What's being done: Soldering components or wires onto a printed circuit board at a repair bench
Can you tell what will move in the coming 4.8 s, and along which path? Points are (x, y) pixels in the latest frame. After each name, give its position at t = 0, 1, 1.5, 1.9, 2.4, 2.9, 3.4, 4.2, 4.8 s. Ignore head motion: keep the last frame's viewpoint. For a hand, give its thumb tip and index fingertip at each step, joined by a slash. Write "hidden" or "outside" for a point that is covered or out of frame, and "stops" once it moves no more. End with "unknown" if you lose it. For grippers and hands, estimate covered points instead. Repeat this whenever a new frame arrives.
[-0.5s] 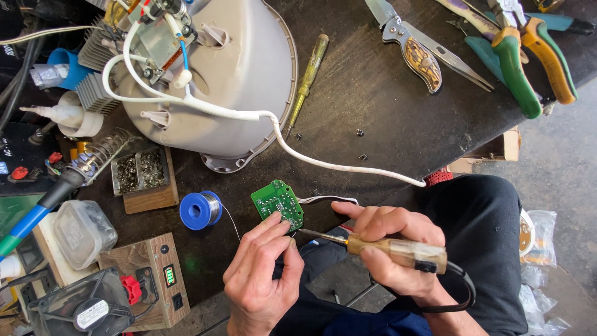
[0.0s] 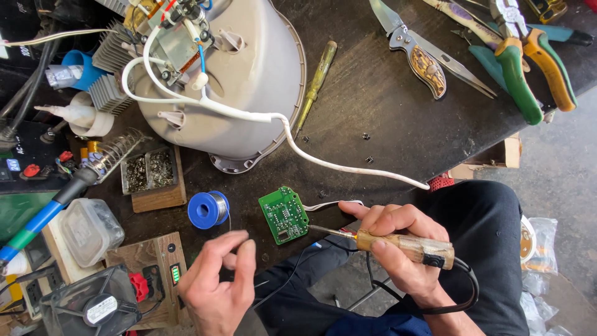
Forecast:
green circuit board with white wires: (284, 215) (241, 256) (244, 234) (253, 233) stops
wooden-handled soldering iron: (385, 245) (423, 283) (383, 265) (352, 257) (344, 253) (342, 251) (341, 250) (347, 250) (347, 251)
left hand: (244, 240)/(247, 238) (275, 273)/(212, 239) (254, 236)/(222, 227) (263, 233)/(234, 223) (261, 233)/(232, 219) (263, 232)/(234, 220) stops
right hand: (376, 242)/(377, 239) (418, 302)/(424, 280) (366, 273)/(378, 258) (333, 263)/(343, 254) (327, 263)/(335, 250) (326, 260)/(334, 249) (324, 259)/(332, 248) (334, 262)/(343, 249) (334, 263)/(343, 249)

